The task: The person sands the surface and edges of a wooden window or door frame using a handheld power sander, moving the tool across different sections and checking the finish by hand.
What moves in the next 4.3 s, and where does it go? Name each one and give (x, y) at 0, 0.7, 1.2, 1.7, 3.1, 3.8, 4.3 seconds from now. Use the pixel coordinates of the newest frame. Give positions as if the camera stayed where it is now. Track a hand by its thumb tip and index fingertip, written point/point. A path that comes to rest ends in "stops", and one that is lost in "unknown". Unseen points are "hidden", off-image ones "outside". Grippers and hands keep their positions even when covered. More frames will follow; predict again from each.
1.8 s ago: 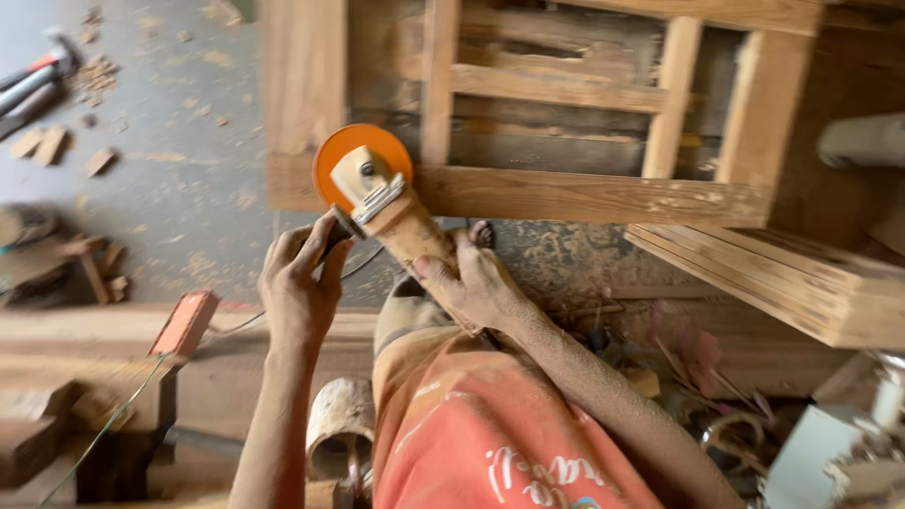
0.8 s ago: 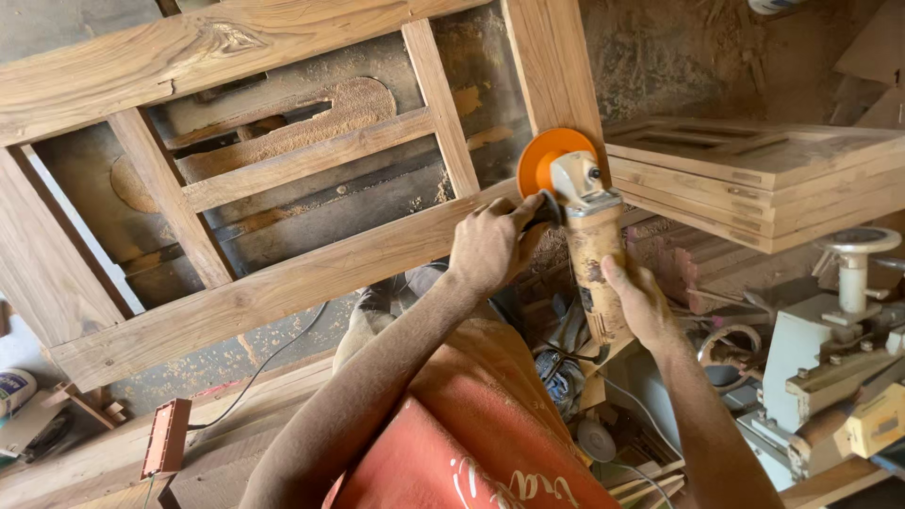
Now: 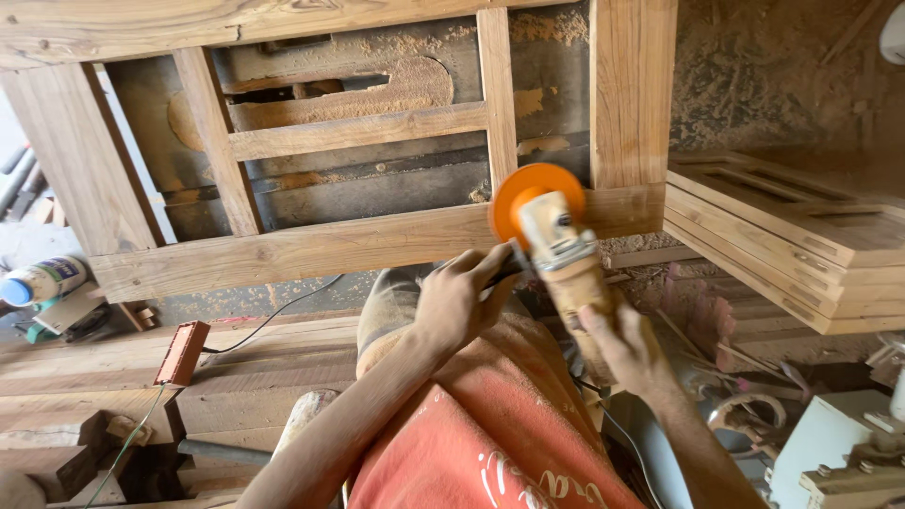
handheld power sander with orange disc: (567, 269) (548, 120) (516, 66) (248, 49) (220, 47) (162, 53) outside
left hand: (514, 284)/(512, 246) (485, 136)/(471, 97) (454, 60)/(443, 25) (194, 68)/(171, 34) (162, 60)/(150, 44) (115, 74)/(99, 46) outside
right hand: (594, 313)/(578, 303) (576, 154)/(568, 173) (535, 93)/(538, 118) (263, 64)/(304, 87) (245, 84)/(289, 102) (169, 78)/(223, 92) (22, 135)/(98, 153)

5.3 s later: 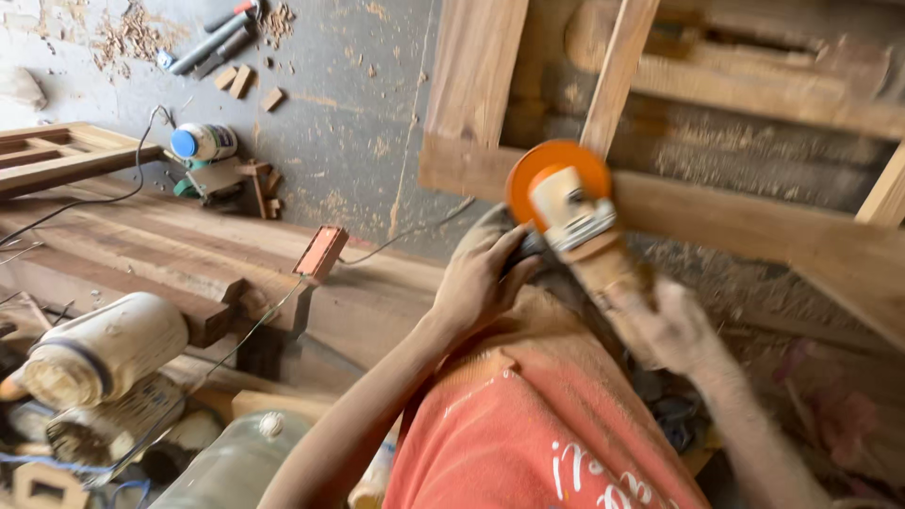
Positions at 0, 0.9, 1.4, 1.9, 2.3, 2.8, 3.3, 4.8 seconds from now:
handheld power sander with orange disc: (591, 252) (492, 232) (533, 243) (691, 277) (829, 304) (665, 246) (490, 203) outside
left hand: (536, 260)/(526, 222) (437, 240)/(430, 201) (469, 234)/(468, 196) (642, 251)/(641, 212) (764, 270)/(774, 247) (606, 234)/(609, 196) (424, 219)/(412, 187) (862, 363)/(863, 346)
right hand: (622, 289)/(616, 275) (511, 273)/(528, 268) (545, 285)/(553, 271) (698, 316)/(684, 303) (836, 341)/(794, 332) (677, 287)/(662, 275) (514, 237)/(538, 221) outside/(856, 408)

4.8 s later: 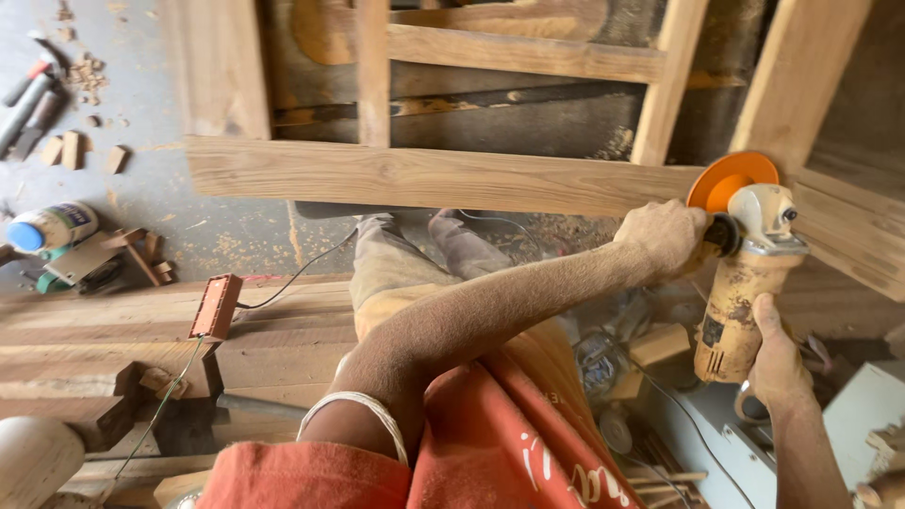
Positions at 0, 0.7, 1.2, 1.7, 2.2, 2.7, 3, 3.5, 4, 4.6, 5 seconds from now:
handheld power sander with orange disc: (754, 266) (338, 216) (384, 167) (381, 30) outside (362, 2) (369, 72) (503, 105) (626, 120) (747, 139) (679, 125)
wooden door frame with crossbars: (523, 54) (523, 54) (523, 54) (523, 54) (523, 54) (523, 54) (523, 54) (523, 54) (523, 54) (481, 30) outside
left hand: (696, 251)/(695, 235) (275, 252)/(263, 221) (310, 184)/(299, 152) (319, 62)/(297, 38) outside (290, 14)/outside (297, 80)/(284, 46) (430, 101)/(424, 66) (574, 99)/(571, 73) (475, 30)/outside outside
right hand: (765, 298)/(725, 291) (373, 248)/(400, 239) (419, 198)/(438, 207) (427, 56)/(456, 88) outside/(442, 5) (401, 44)/(431, 99) (394, 110)/(425, 132) (526, 148)/(526, 175) (643, 153)/(629, 161) (753, 178)/(712, 181) (676, 162)/(641, 177)

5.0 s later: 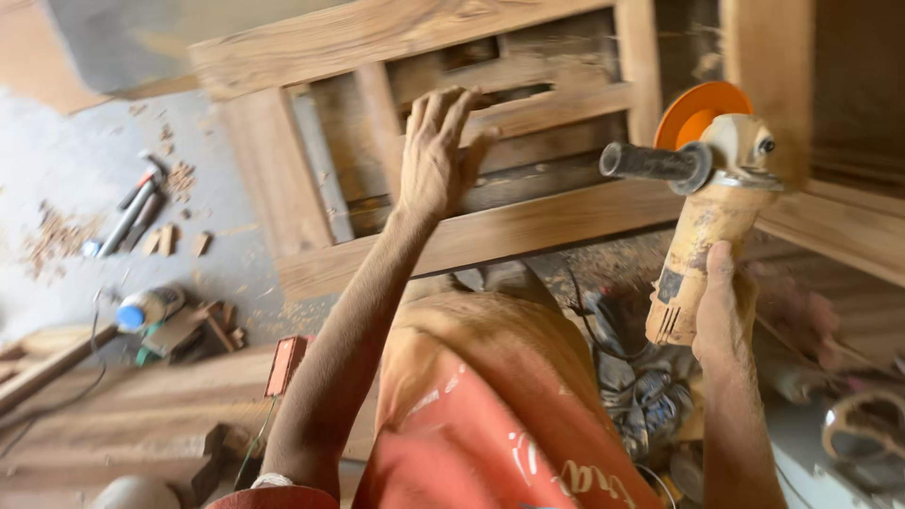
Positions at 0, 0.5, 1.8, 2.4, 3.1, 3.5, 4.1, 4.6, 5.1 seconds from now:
handheld power sander with orange disc: (721, 205) (388, 208) (361, 112) (405, 203) (671, 153) (695, 28) (690, 156) (666, 265) (519, 294)
wooden door frame with crossbars: (509, 120) (476, 127) stops
left hand: (493, 132)/(475, 90) (347, 236)/(321, 208) (300, 128)/(279, 106) (350, 219)/(334, 193) (622, 153)/(606, 125) (633, 33)/(612, 17) (644, 178)/(621, 157) (625, 275)/(605, 247) (490, 325)/(469, 302)
right hand: (726, 244)/(690, 251) (425, 243)/(452, 245) (387, 135)/(420, 171) (438, 238)/(460, 250) (689, 189)/(672, 192) (726, 57)/(694, 104) (729, 196)/(702, 202) (692, 294)/(668, 284) (558, 328)/(566, 334)

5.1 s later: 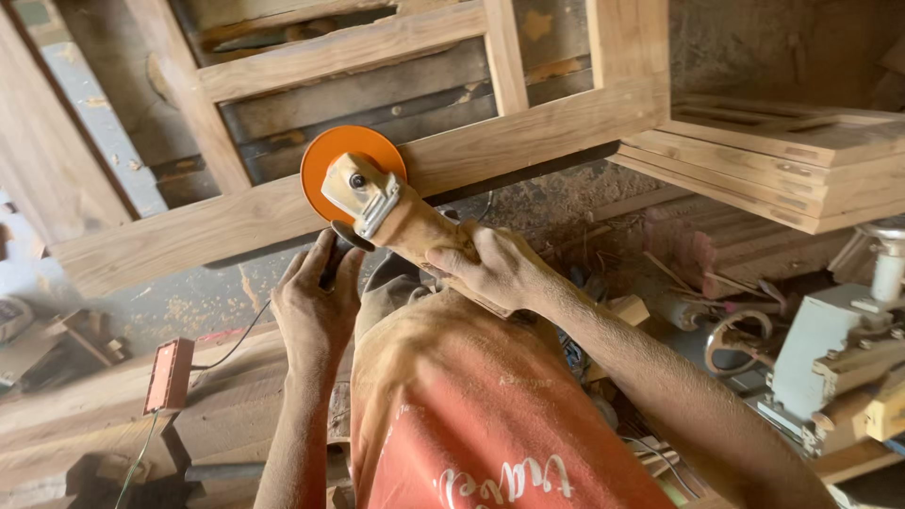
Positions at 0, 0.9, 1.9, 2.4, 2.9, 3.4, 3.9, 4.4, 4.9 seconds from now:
handheld power sander with orange disc: (396, 219) (707, 68) (692, 45) outside outside (691, 141) (596, 167) (711, 61) outside
left hand: (358, 254)/(333, 229) (662, 58)/(650, 20) (644, 42)/(624, 20) (653, 8)/outside outside (651, 135)/(633, 113) (571, 165)/(556, 135) (655, 56)/(643, 22) outside
right hand: (441, 256)/(461, 269) (728, 108)/(690, 126) (725, 93)/(688, 131) (757, 9)/(708, 60) outside/(708, 30) (722, 181)/(678, 182) (621, 219)/(606, 245) (741, 91)/(689, 134) outside

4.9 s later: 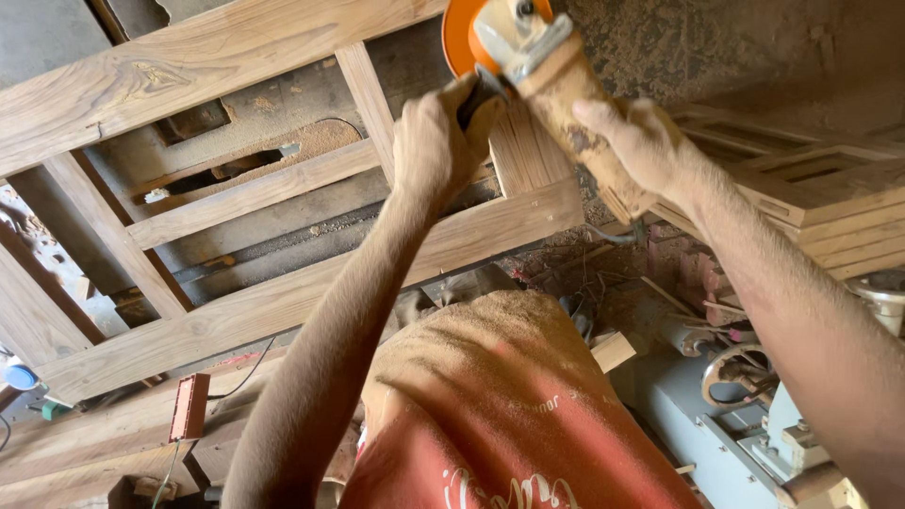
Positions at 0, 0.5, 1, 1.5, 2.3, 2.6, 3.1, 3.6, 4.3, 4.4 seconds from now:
handheld power sander with orange disc: (554, 78) (572, 251) (576, 218) (590, 146) (466, 316) (345, 343) (160, 361) outside outside (7, 266)
left hand: (492, 99)/(478, 83) (520, 269)/(508, 238) (519, 228)/(512, 218) (520, 158)/(509, 136) (414, 349)/(396, 317) (298, 382)/(283, 354) (129, 410)/(127, 388) outside outside outside
right hand: (592, 112)/(588, 143) (601, 282)/(598, 307) (601, 249)/(598, 270) (616, 173)/(607, 192) (502, 333)/(507, 317) (373, 351)/(397, 329) (179, 368)/(236, 344) (7, 361)/(91, 329) outside/(91, 272) (15, 290)/(93, 289)

